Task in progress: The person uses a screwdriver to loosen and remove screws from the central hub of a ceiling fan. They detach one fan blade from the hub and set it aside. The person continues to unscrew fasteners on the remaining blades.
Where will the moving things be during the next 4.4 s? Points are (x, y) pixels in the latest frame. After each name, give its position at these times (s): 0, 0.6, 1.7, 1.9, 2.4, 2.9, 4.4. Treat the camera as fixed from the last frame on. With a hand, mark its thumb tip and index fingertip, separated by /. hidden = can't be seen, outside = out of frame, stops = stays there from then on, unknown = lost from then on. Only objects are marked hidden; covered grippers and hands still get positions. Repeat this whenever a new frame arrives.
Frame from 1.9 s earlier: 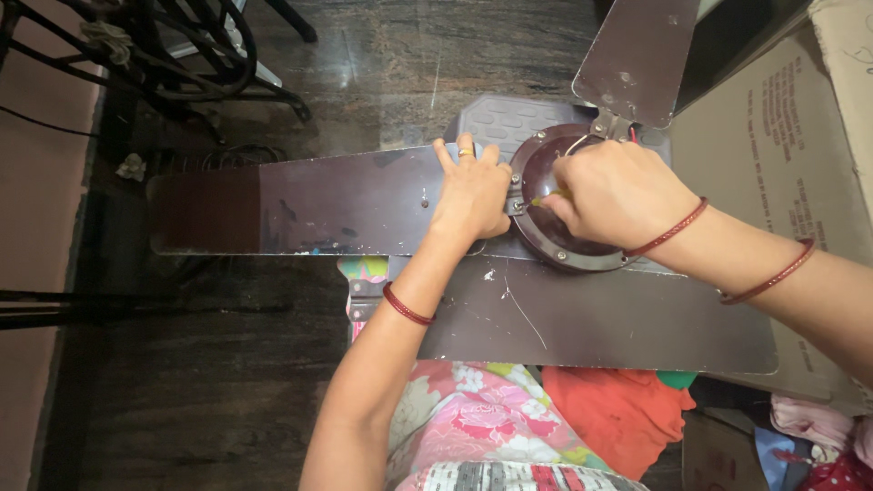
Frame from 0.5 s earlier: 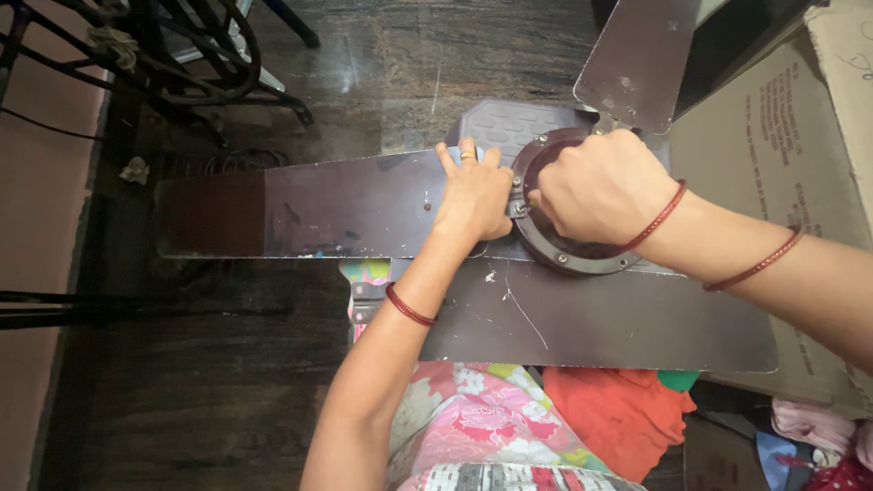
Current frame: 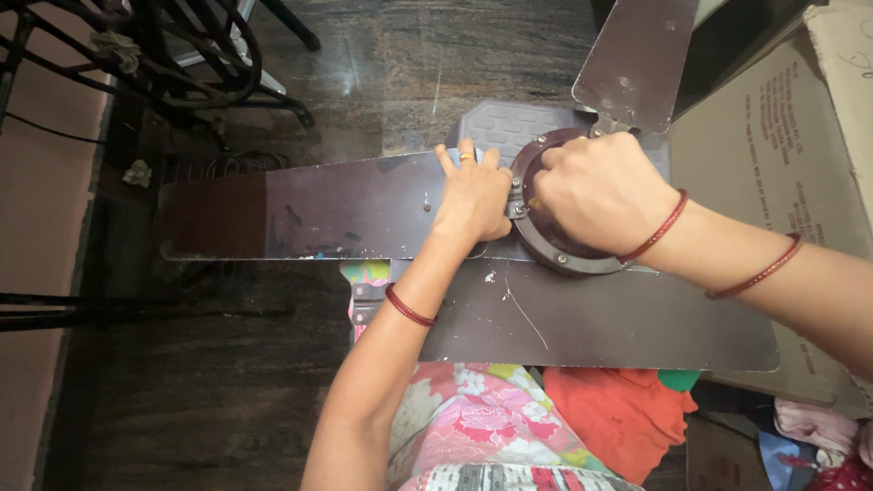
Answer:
yellow-handled screwdriver: (535, 203) (538, 203) (538, 203) (539, 203) (541, 200) (546, 195) (555, 167)
right hand: (546, 205)/(566, 195) (535, 216)/(557, 193) (532, 192)/(584, 187) (542, 194)/(582, 188) (550, 196)/(569, 180) (541, 207)/(556, 183) (566, 198)/(580, 177)

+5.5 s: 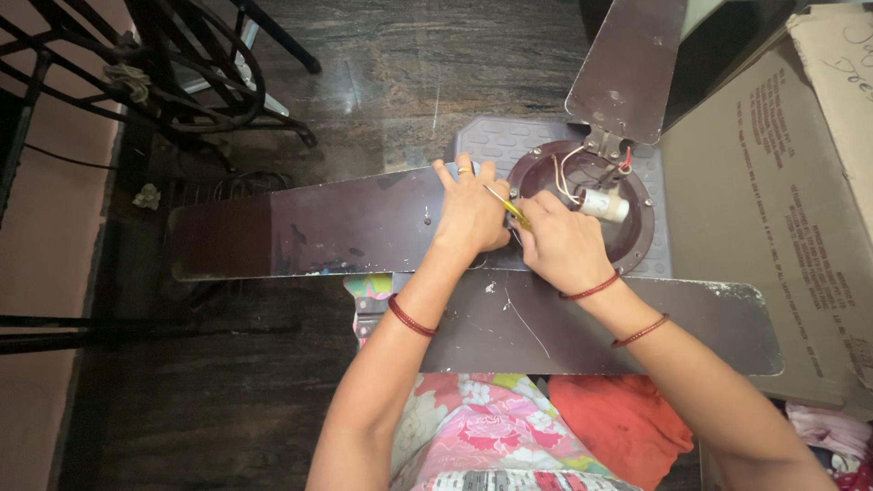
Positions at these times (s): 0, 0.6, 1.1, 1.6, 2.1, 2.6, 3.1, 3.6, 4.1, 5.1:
yellow-handled screwdriver: (510, 209) (513, 207) (514, 213) (518, 210) (519, 216) (524, 224) (544, 250) (703, 248) (665, 258) (609, 252)
small metal screw: (514, 224) (514, 223) (514, 226) hidden hidden hidden hidden (675, 252) (641, 263) hidden
right hand: (515, 226)/(519, 214) (516, 227)/(525, 217) (517, 232)/(518, 215) (511, 226)/(519, 213) (520, 231)/(521, 216) (521, 235)/(521, 221) (531, 251)/(540, 240) (685, 259)/(691, 247) (650, 270)/(656, 259) (589, 260)/(591, 246)

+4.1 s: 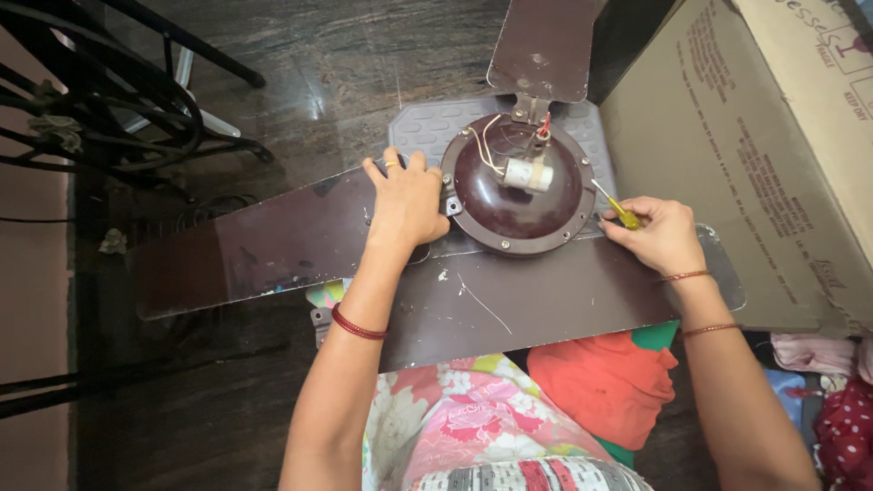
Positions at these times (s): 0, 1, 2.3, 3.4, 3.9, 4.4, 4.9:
yellow-handled screwdriver: (619, 210) (548, 216) (455, 179) (443, 179) stops
brown fan blade with blue smudges: (297, 240) (295, 238) (308, 247) (301, 249) (310, 254) (302, 257) (310, 248)
left hand: (433, 218)/(431, 183) (439, 218)/(437, 185) (445, 214)/(437, 194) (442, 216)/(434, 195) (444, 211)/(432, 162) (431, 254)/(398, 146) (365, 293)/(351, 183)
right hand: (607, 225)/(611, 213) (531, 228)/(531, 213) (452, 191)/(452, 175) (454, 193)/(463, 186) stops

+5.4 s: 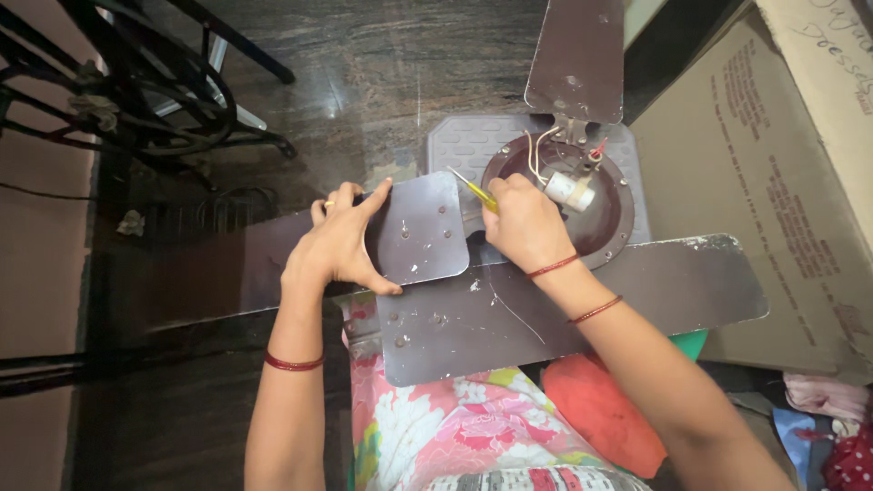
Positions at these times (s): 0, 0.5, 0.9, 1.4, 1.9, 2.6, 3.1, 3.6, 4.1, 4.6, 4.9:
yellow-handled screwdriver: (479, 194) (485, 188) (497, 177) (480, 176) (474, 181) (488, 176) (483, 177) (488, 175) (479, 179) (485, 185) (488, 184)
brown fan blade with blue smudges: (307, 256) (263, 257) stops
right hand: (487, 209)/(497, 202) (487, 199)/(493, 196) (495, 192)/(502, 185) (480, 195)/(494, 191) (484, 196)/(483, 189) (478, 192)/(496, 191) (488, 195)/(491, 185) (480, 188)/(489, 184) (486, 195)/(487, 191) (490, 199)/(491, 196) (486, 201)/(499, 195)

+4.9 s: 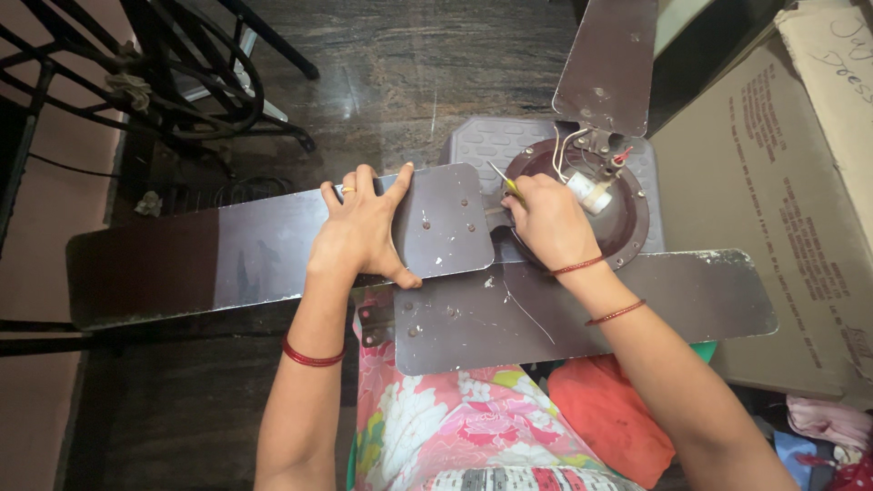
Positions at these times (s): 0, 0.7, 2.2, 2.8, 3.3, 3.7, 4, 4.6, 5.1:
yellow-handled screwdriver: (510, 185) (581, 230) (722, 247) (665, 369) (750, 391) (786, 358) (785, 326) (774, 309) (776, 294)
brown fan blade with blue smudges: (284, 247) (289, 248) (302, 255) (457, 299) (531, 330) (577, 322) (578, 312) (575, 299) (572, 300)
small metal screw: hidden (544, 218) (680, 251) hidden hidden hidden hidden hidden hidden
left hand: (410, 292)/(404, 166) (409, 291)/(405, 165) (397, 311)/(394, 171) (546, 395)/(580, 232) (577, 423)/(602, 264) (521, 387)/(524, 262) (529, 376)/(525, 267) (532, 361)/(524, 258) (513, 364)/(513, 253)
right hand: (507, 202)/(521, 196) (550, 225)/(556, 211) (685, 245)/(686, 248) (653, 348)/(638, 352) (728, 377)/(735, 394) (767, 343)/(773, 360) (755, 313)/(760, 324) (740, 296)/(767, 310) (742, 284)/(762, 284)

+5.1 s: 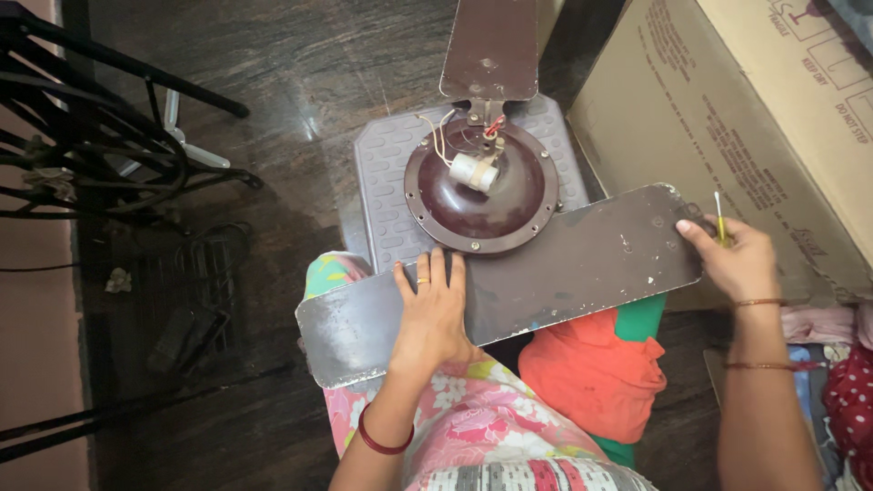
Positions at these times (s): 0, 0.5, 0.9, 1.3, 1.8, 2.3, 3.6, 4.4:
yellow-handled screwdriver: (722, 226) (705, 260) (724, 261) (631, 207) (577, 182) (565, 200) (524, 215) (513, 158)
brown fan blade with blue smudges: (505, 286) (478, 291) (475, 292) (450, 308) stops
ceiling fan motor hub: (482, 184) (482, 184) (482, 184) (482, 184) (479, 197) (454, 203) (418, 207) (407, 198)
left hand: (476, 358)/(450, 251) (433, 362)/(428, 245) (439, 370)/(418, 245) (513, 281)/(413, 179) (506, 199)/(469, 175) (473, 207)/(443, 174) (428, 217)/(412, 187) (444, 242)/(396, 144)
right hand: (687, 225)/(709, 219) (666, 260)/(688, 262) (677, 259)/(707, 256) (609, 210)/(603, 204) (546, 180)/(546, 178) (527, 203)/(530, 191) (493, 234)/(511, 217) (524, 160)/(518, 160)

